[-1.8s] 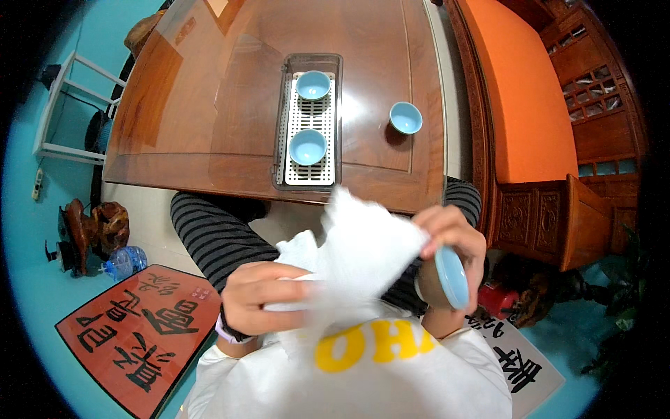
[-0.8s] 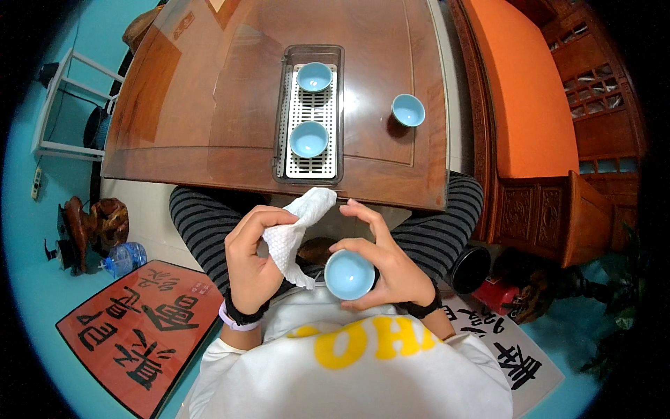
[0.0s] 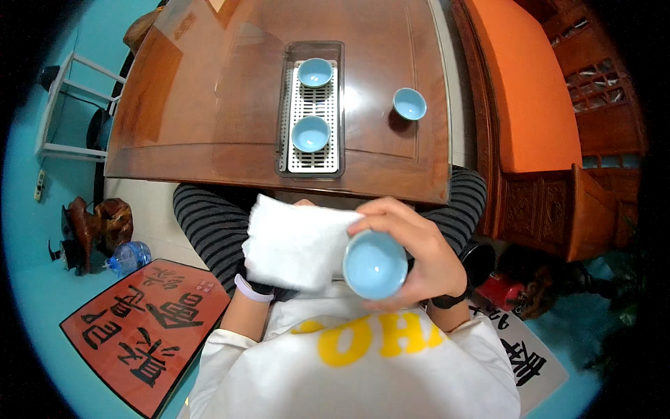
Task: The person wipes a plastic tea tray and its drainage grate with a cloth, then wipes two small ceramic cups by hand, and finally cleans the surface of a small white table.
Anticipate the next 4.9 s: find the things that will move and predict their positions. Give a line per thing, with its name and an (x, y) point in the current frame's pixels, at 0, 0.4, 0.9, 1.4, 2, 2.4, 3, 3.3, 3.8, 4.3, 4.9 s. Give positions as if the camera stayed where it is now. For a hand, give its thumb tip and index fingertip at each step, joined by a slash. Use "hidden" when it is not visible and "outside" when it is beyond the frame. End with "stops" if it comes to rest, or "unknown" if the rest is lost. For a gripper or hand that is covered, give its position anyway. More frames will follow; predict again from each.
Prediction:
white wiping cloth: (298, 243) (305, 225) (339, 253) (331, 273) (348, 240) (316, 251) (345, 256) (331, 251) (357, 267) (340, 253) (357, 269)
blue and brown ceramic cup: (375, 265) (378, 232) (348, 231) (342, 263) (367, 231) (343, 235) (344, 230) (358, 229) (351, 236) (357, 234) (364, 235)
left hand: (276, 213)/(301, 206) (280, 226)/(310, 196) (337, 240)/(344, 214) (335, 251)/(334, 244) (355, 256)/(352, 221) (329, 245)/(336, 220) (358, 258)/(353, 248) (349, 248)/(351, 226) (368, 257)/(358, 243) (357, 248)/(354, 231) (366, 259)/(363, 234)
right hand: (371, 303)/(359, 234) (358, 263)/(374, 195) (345, 258)/(350, 198) (342, 282)/(335, 235) (358, 251)/(364, 198) (341, 265)/(336, 217) (360, 231)/(338, 205) (342, 255)/(360, 195) (356, 198)/(329, 218) (348, 246)/(348, 205) (378, 234)/(355, 201)

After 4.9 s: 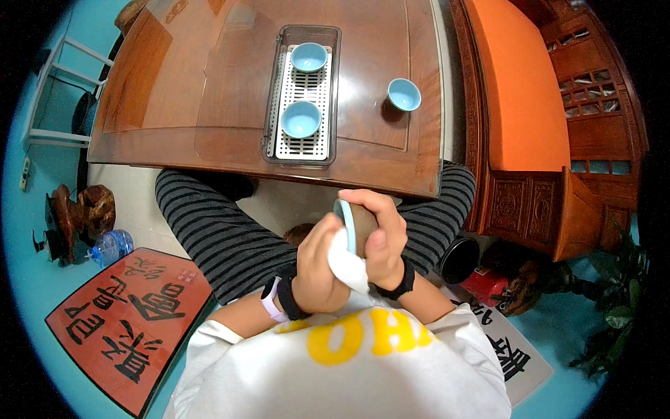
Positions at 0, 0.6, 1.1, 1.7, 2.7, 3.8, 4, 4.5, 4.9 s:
white wiping cloth: (347, 262) (302, 258) (305, 225) (340, 240) (329, 213) (312, 191) (312, 196) (317, 198) (311, 196)
blue and brown ceramic cup: (356, 226) (363, 231) (401, 195) (357, 207) (343, 212) (311, 52) (314, 54) (308, 53) (308, 53)
left hand: (356, 251)/(354, 225) (326, 261)/(313, 245) (310, 225)/(300, 190) (346, 233)/(329, 213) (320, 209)/(323, 202) (290, 185)/(324, 173) (290, 191)/(326, 180) (308, 205)/(325, 181) (301, 189)/(323, 178)
right hand: (372, 225)/(346, 190) (361, 186)/(334, 222) (435, 220)/(406, 160) (355, 241)/(361, 166) (326, 240)/(350, 186) (317, 70)/(312, 34) (320, 72)/(315, 36) (327, 60)/(331, 19) (397, 106)/(423, 72)

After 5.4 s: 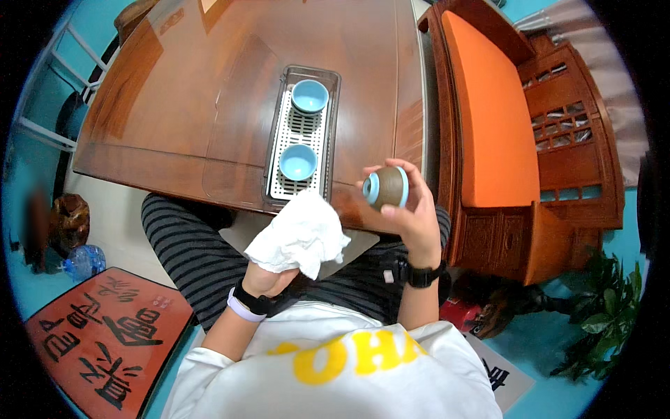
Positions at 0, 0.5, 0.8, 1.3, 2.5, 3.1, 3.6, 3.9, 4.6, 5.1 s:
white wiping cloth: (300, 236) (323, 267) (303, 271) (317, 286) (315, 273) (331, 261) (320, 276) (335, 308) (326, 277) (340, 279)
blue and brown ceramic cup: (386, 189) (355, 256) (341, 274) (350, 270) (340, 272) (362, 254) (349, 258) (361, 286) (353, 264) (363, 255)
left hand: (294, 235)/(309, 207) (335, 261)/(326, 244) (333, 265)/(325, 244) (332, 268)/(315, 254) (313, 259)/(315, 258) (328, 277)/(329, 263) (334, 282)/(333, 267) (342, 307)/(352, 297) (317, 265)/(322, 278) (344, 277)/(346, 274)
right hand: (378, 208)/(387, 161) (338, 283)/(354, 221) (339, 291)/(344, 250) (335, 296)/(343, 236) (335, 290)/(335, 240) (343, 291)/(361, 214) (343, 276)/(345, 233) (378, 294)/(347, 250) (350, 288)/(341, 239) (376, 266)/(354, 226)

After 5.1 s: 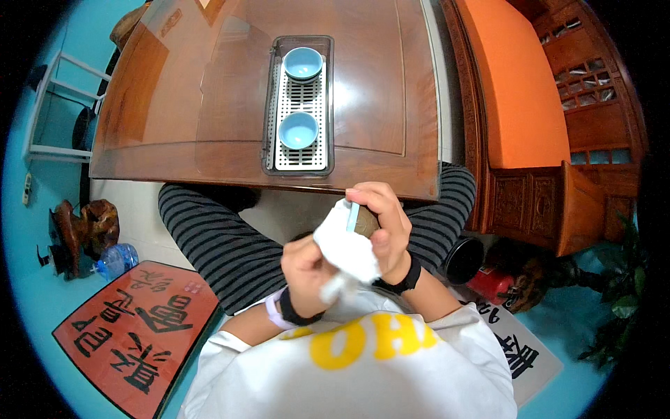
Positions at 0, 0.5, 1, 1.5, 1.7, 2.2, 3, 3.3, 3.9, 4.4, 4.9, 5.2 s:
white wiping cloth: (343, 248) (342, 263) (317, 272) (301, 224) (296, 225) (269, 207) (297, 210) (301, 216) (353, 165) (302, 129) (303, 119) (307, 50)
blue and brown ceramic cup: (360, 220) (365, 224) (375, 216) (322, 121) (315, 123) (305, 127) (295, 129) stops
left hand: (348, 246)/(350, 242) (351, 255)/(350, 247) (323, 264)/(313, 253) (296, 211)/(295, 208) (291, 210)/(280, 188) (260, 188)/(234, 161) (292, 190)/(291, 161) (288, 215)/(282, 172) (280, 196)/(271, 173) (280, 168)/(275, 149) (287, 172)/(278, 148) (287, 173)/(278, 149)
right hand: (375, 232)/(353, 189) (377, 207)/(347, 186) (399, 166)/(346, 187) (307, 143)/(316, 93) (305, 141)/(309, 94) (301, 145)/(297, 102) (324, 152)/(343, 118) (330, 156)/(347, 122) (362, 174)/(358, 141) (304, 160)/(291, 123) (322, 143)/(305, 111) (315, 65)/(308, 43)

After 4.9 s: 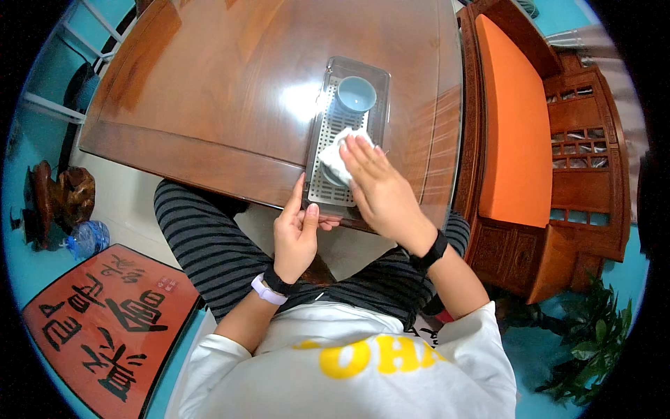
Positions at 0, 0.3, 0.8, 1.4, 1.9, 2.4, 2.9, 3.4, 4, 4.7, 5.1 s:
white wiping cloth: (343, 154) (354, 76) (309, 138) (356, 63) (363, 130) (341, 253) (385, 213) hidden hidden hidden hidden
blue and brown ceramic cup: (356, 94) (356, 94) (356, 94) (350, 91) (348, 91) (349, 91) (345, 86) (346, 102) (104, 47) hidden hidden
blue and brown ceramic cup: (335, 174) (335, 174) (337, 169) (340, 163) (336, 161) (332, 157) (329, 147) (333, 169) (149, 185) hidden hidden
lidded plastic tea tray with white grate: (348, 130) (345, 135) (342, 131) (346, 134) (345, 134) (347, 134) (337, 124) (338, 139) (118, 107) hidden hidden
left hand: (315, 203)/(306, 174) (315, 205)/(305, 175) (316, 205)/(310, 179) (312, 205)/(303, 178) (306, 200)/(301, 175) (306, 195)/(298, 170) (306, 181)/(285, 152) (316, 195)/(305, 172) (174, 288)/(170, 192) unknown
right hand: (356, 182)/(348, 146) (361, 96)/(358, 69) (334, 170)/(305, 137) (369, 89)/(353, 63) (368, 166)/(362, 129) (350, 266)/(343, 241) (384, 211)/(391, 193) (353, 206)/(363, 180) (195, 297)/(202, 157) unknown

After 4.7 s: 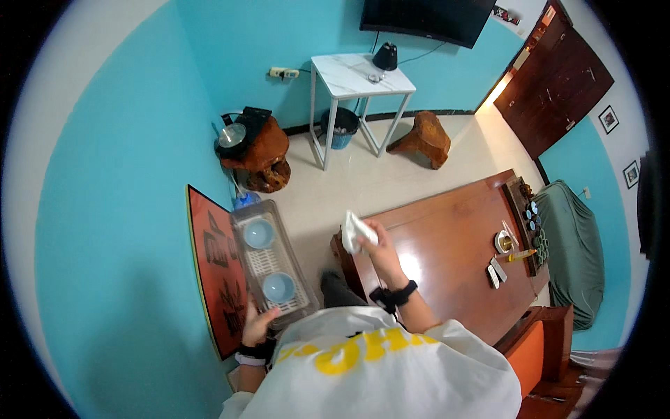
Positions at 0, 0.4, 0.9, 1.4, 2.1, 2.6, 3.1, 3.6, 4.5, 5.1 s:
white wiping cloth: (356, 231) (357, 159) (349, 113) (346, 75) (340, 73) (345, 72) (345, 72) (345, 72) (343, 96) (362, 78)
blue and brown ceramic cup: (259, 234) (283, 152) (308, 101) (303, 56) (290, 50) (303, 39) (314, 52) (322, 44) (290, 45) (290, 43)
blue and brown ceramic cup: (278, 287) (281, 209) (300, 144) (294, 86) (284, 80) (300, 69) (314, 77) hidden hidden hidden
lidded plastic tea tray with white grate: (271, 264) (279, 190) (301, 134) (298, 78) (285, 77) (297, 66) (312, 75) (322, 63) (289, 72) (289, 69)
clear zip bag of sachets: (372, 75) (372, 75) (372, 75) (372, 75) (372, 75) (367, 85) (366, 64) (322, 53) (289, 66) (289, 63)
left hand: (277, 308)/(259, 284) (271, 225)/(263, 210) (288, 153)/(282, 148) (284, 91)/(282, 89) (276, 85)/(273, 89) (294, 77)/(297, 82) (306, 84)/(306, 87) (317, 69)/(314, 76) (289, 83)/(283, 84) (289, 76)/(286, 80)
right hand: (358, 239)/(359, 225) (364, 159)/(362, 151) (352, 125)/(351, 119) (351, 88)/(352, 84) (352, 83)/(357, 81) (378, 89)/(388, 93) (378, 72)/(379, 72) (338, 57)/(338, 61) (347, 96)/(347, 94) (373, 64)/(374, 65)

